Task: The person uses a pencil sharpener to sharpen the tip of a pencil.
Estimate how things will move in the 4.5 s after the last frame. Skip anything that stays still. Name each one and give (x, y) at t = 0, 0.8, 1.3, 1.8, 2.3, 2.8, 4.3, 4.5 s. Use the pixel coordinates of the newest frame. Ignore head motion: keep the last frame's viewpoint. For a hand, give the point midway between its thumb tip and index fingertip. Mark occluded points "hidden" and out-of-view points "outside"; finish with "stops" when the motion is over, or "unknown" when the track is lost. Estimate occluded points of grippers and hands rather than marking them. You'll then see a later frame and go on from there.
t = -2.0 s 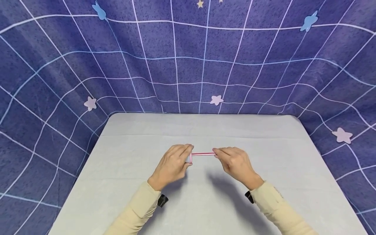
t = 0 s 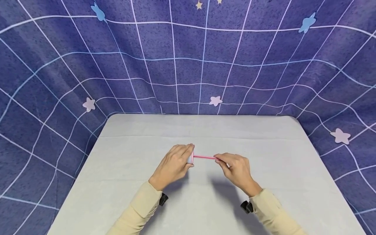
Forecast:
light blue and pink pencil sharpener: (189, 157) (187, 158) (191, 167) (186, 161) (186, 160) (188, 165) stops
red striped pencil: (210, 157) (208, 156) (212, 165) (208, 160) (208, 159) (209, 165) (208, 161) (209, 162)
left hand: (190, 155) (189, 158) (192, 163) (189, 160) (188, 160) (190, 164) (189, 161) (190, 161)
right hand: (212, 159) (209, 157) (211, 167) (210, 160) (210, 159) (209, 166) (210, 162) (211, 163)

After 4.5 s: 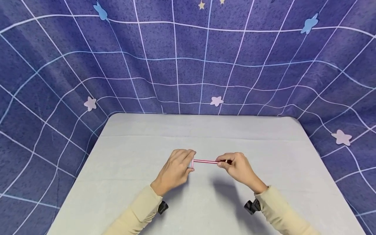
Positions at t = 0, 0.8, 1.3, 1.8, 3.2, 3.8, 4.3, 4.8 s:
right hand: (212, 163) (214, 162) (214, 155) (210, 158) (211, 157) (212, 169) (209, 167) (211, 163)

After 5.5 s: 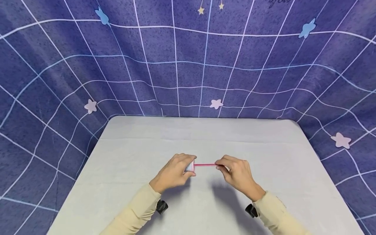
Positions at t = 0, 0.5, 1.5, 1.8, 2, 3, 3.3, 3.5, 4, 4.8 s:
light blue and pink pencil sharpener: (189, 166) (192, 176) (186, 167) (186, 169) (188, 171) (187, 169) (186, 169) (189, 172) (194, 177) (189, 169)
red striped pencil: (211, 165) (212, 175) (209, 167) (208, 170) (209, 171) (208, 169) (208, 171) (210, 173) (215, 177) (210, 168)
left hand: (192, 166) (194, 171) (190, 167) (190, 169) (192, 172) (190, 169) (191, 170) (193, 172) (197, 177) (192, 167)
right hand: (212, 167) (214, 178) (211, 166) (208, 169) (209, 172) (210, 169) (212, 170) (213, 172) (216, 180) (212, 168)

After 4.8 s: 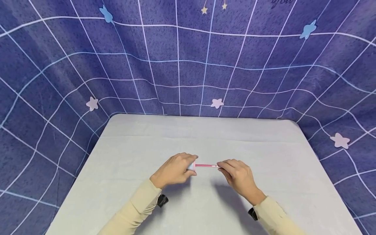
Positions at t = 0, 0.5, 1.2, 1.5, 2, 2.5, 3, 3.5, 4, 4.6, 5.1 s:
light blue and pink pencil sharpener: (190, 166) (189, 162) (193, 174) (190, 168) (189, 166) (192, 173) (190, 166) (187, 162) (191, 162) (189, 165) (190, 161)
red striped pencil: (211, 166) (210, 162) (214, 175) (211, 167) (210, 166) (212, 174) (211, 167) (209, 163) (212, 164) (210, 165) (211, 160)
right hand: (213, 166) (211, 162) (214, 179) (212, 170) (213, 165) (213, 177) (210, 171) (213, 161) (212, 167) (212, 170) (217, 159)

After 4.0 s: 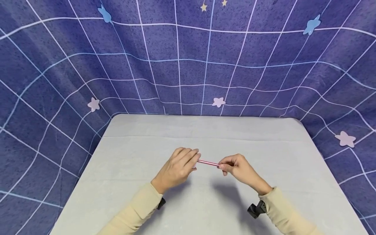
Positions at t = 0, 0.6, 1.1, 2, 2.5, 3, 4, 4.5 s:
light blue and pink pencil sharpener: (192, 163) (190, 166) (191, 161) (189, 158) (189, 157) (194, 171) (192, 168) (196, 174)
red striped pencil: (213, 164) (212, 166) (212, 161) (209, 158) (211, 160) (215, 171) (213, 168) (216, 174)
left hand: (195, 160) (193, 164) (194, 159) (192, 157) (194, 161) (198, 169) (196, 169) (199, 173)
right hand: (214, 167) (213, 170) (219, 160) (211, 159) (215, 160) (217, 172) (213, 169) (216, 178)

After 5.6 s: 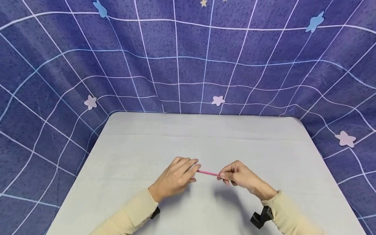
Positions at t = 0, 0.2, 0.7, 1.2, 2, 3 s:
light blue and pink pencil sharpener: (192, 173) (193, 176) (186, 165) (190, 168) (184, 162) (182, 158)
red striped pencil: (213, 174) (216, 177) (208, 167) (211, 168) (224, 164) (236, 164)
left hand: (195, 171) (197, 175) (192, 168) (193, 168) (184, 159) (183, 156)
right hand: (214, 177) (217, 181) (211, 167) (211, 169) (229, 169) (232, 165)

